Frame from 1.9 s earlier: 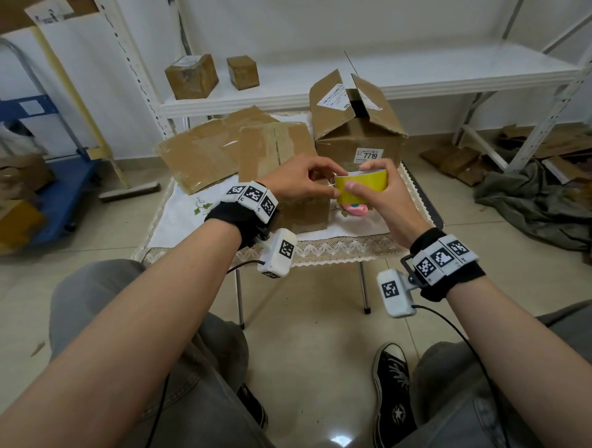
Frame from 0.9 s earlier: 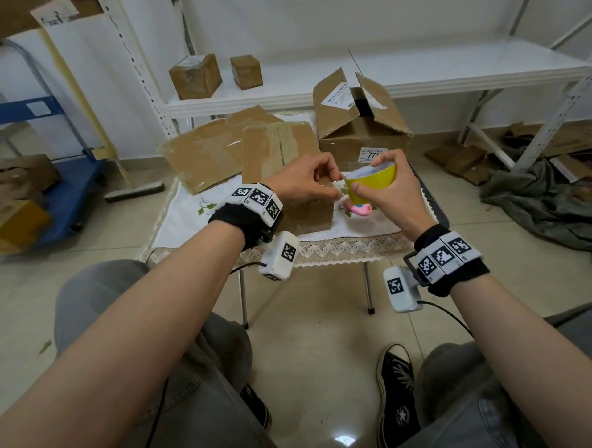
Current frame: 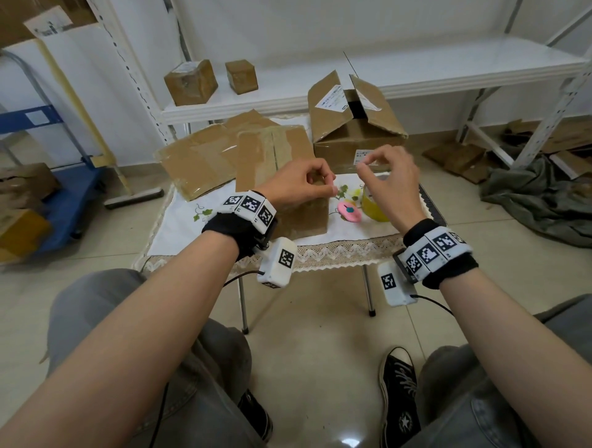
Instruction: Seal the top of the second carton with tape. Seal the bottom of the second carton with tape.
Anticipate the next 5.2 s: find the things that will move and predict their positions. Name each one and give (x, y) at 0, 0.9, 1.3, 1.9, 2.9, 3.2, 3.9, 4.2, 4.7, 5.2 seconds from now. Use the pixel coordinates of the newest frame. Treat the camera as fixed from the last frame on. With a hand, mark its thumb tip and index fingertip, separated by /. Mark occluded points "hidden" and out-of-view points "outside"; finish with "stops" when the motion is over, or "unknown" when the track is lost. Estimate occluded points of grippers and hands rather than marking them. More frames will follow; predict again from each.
taped cardboard carton: (278, 176) (278, 176) (278, 176) (278, 176) (278, 176) (278, 180) (279, 162) (292, 131) (257, 153) (270, 164)
left hand: (337, 188)/(330, 185) (338, 196)/(332, 182) (334, 205)/(333, 196) (308, 206)/(303, 179) (246, 208)/(249, 186) (238, 175)/(251, 198) (217, 165)/(229, 170) (209, 168)/(231, 183) (191, 151)/(194, 157) (251, 160)/(254, 170)
right hand: (357, 165)/(364, 167) (334, 194)/(341, 183) (331, 198)/(338, 187) (304, 191)/(304, 187) (306, 186)/(303, 169) (305, 158)/(304, 171) (331, 129)/(345, 129) (338, 122)/(364, 128) (319, 142)/(329, 148) (305, 169)/(302, 181)

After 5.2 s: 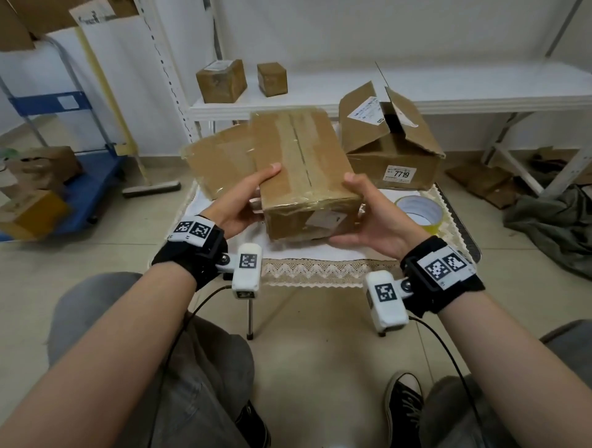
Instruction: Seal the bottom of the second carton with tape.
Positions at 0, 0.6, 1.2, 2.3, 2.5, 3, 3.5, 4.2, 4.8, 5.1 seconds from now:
yellow tape roll: (419, 214) (419, 214) (419, 214) (419, 214) (419, 214) (419, 214) (420, 226) (399, 167) (403, 172) (398, 176)
taped cardboard carton: (303, 174) (308, 186) (310, 186) (311, 186) (312, 185) (322, 182) stops
left hand: (283, 168)/(283, 177) (286, 219)/(290, 196) (290, 212)/(286, 205) (341, 208)/(338, 171) (342, 205)/(335, 178) (337, 196)/(329, 189) (350, 203)/(332, 193) (390, 180)/(378, 134) (373, 158)/(381, 139) (359, 167)/(365, 153)
right hand: (339, 183)/(333, 193) (339, 189)/(341, 195) (340, 190)/(341, 197) (329, 212)/(339, 187) (333, 208)/(339, 189) (337, 219)/(335, 200) (396, 226)/(400, 215) (397, 187)/(393, 170) (394, 192)/(394, 177) (391, 193)/(392, 179)

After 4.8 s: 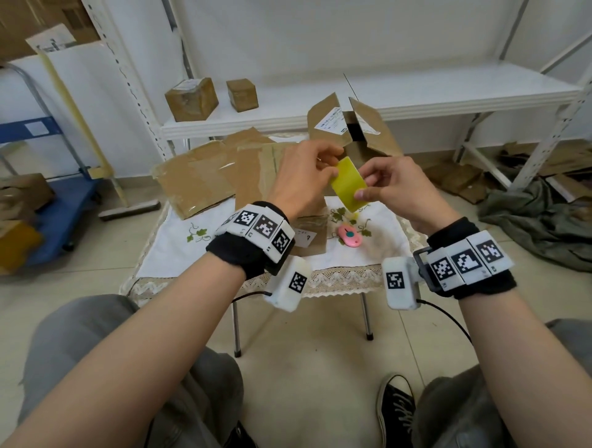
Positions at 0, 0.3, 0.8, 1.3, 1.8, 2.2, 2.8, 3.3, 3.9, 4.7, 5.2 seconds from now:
yellow tape roll: (350, 184) (345, 187) (344, 185) (348, 194) (343, 196) (345, 193) (352, 199) (347, 193) (352, 198) (349, 209) (340, 213)
left hand: (334, 168)/(340, 149) (322, 178)/(326, 163) (315, 171)/(326, 166) (330, 191)/(329, 186) (331, 184)/(331, 163) (334, 184)/(334, 177) (323, 184)/(322, 185) (302, 181)/(301, 182) (261, 184)/(258, 184) (240, 223)/(235, 222) (236, 223)/(229, 220)
right hand: (357, 199)/(355, 185) (354, 200)/(353, 187) (345, 186)/(346, 177) (343, 193)/(344, 185) (344, 201)/(348, 193) (345, 198)/(351, 190) (340, 189)/(349, 195) (348, 182)/(360, 192) (347, 180)/(364, 191) (325, 205)/(357, 208) (319, 210)/(356, 214)

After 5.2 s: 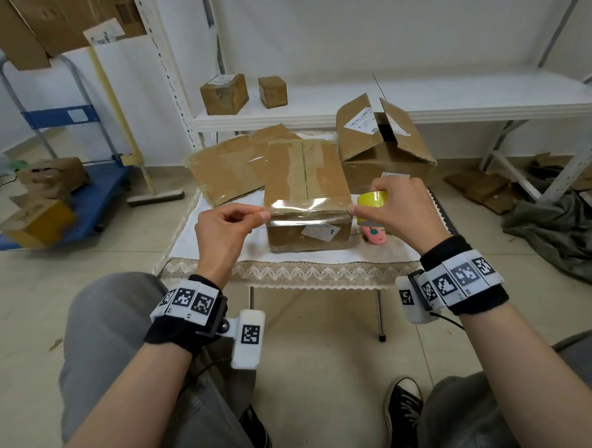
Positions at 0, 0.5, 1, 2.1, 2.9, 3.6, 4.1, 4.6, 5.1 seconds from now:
left hand: (268, 212)/(262, 208) (270, 212)/(263, 212) (344, 208)/(295, 166) (287, 223)/(279, 195) (287, 218)/(302, 202) (264, 225)/(295, 206) (347, 217)/(355, 179) (353, 213)/(356, 197) (351, 212)/(355, 197)
right hand: (348, 205)/(385, 210) (347, 205)/(368, 204) (334, 205)/(369, 208) (340, 221)/(355, 192) (343, 219)/(337, 204) (344, 218)/(343, 205) (348, 204)/(350, 192) (395, 217)/(377, 209) (387, 230)/(374, 224)

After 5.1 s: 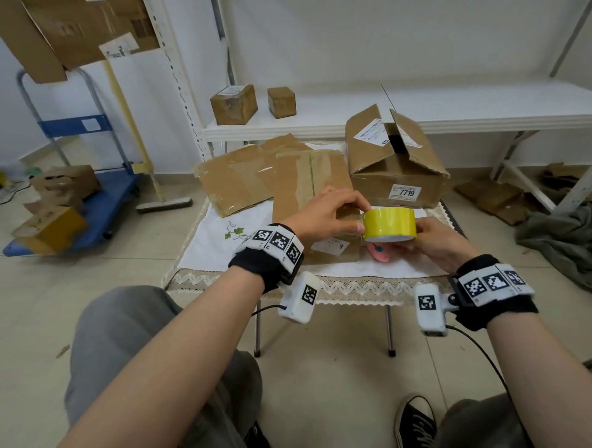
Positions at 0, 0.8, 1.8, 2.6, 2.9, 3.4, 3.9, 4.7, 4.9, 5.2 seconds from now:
yellow tape roll: (388, 224) (391, 221) (386, 224) (387, 233) (389, 238) (385, 235) (368, 232) (376, 225) stops
small pink cutter: (379, 251) hidden (402, 182) (402, 190) (400, 203) (392, 216) (380, 220) (383, 230) stops
left hand: (363, 227)/(367, 211) (364, 228)/(365, 212) (368, 231)/(370, 208) (368, 237)/(374, 207) (372, 248)/(372, 214) (375, 247)/(367, 219) stops
right hand: (399, 244)/(385, 238) (408, 235)/(412, 226) (394, 181)/(396, 183) (404, 195)/(393, 194) (402, 207)/(390, 202) (386, 213)/(387, 216) (376, 217)/(384, 226) (380, 230)/(391, 243) stops

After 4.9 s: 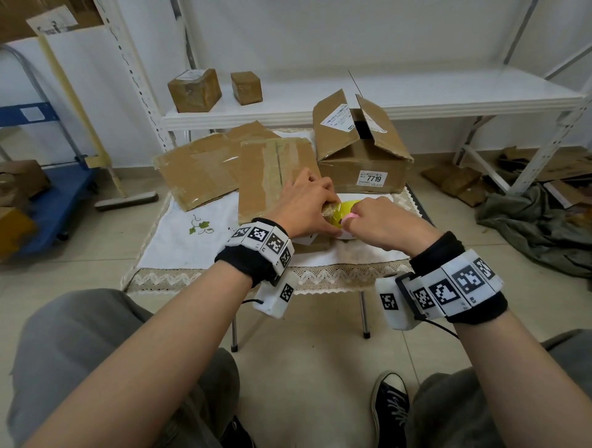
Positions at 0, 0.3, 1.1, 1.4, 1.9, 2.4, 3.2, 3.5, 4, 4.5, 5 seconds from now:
yellow tape roll: (343, 212) (344, 212) (355, 219) (354, 218) (363, 211) (355, 237) stops
taped cardboard carton: (281, 192) (281, 192) (281, 192) (281, 192) (281, 192) (281, 192) (281, 192) (281, 192) (281, 192) (285, 193) (248, 151)
left hand: (345, 232)/(337, 205) (345, 232)/(337, 206) (346, 231)/(338, 202) (345, 231)/(340, 202) (354, 232)/(343, 196) (349, 236)/(341, 188) (344, 220)/(338, 182) (337, 221)/(340, 183) (338, 209)/(340, 187) (263, 180)/(255, 197) (210, 166)/(242, 172)
right hand: (349, 217)/(360, 229) (351, 216)/(360, 230) (375, 210)/(351, 188) (347, 232)/(343, 200) (362, 228)/(356, 198) (339, 197)/(339, 191) (337, 212)/(341, 195) (333, 211)/(344, 194) (328, 199)/(341, 191) (318, 192)/(332, 196) (322, 151)/(319, 164)

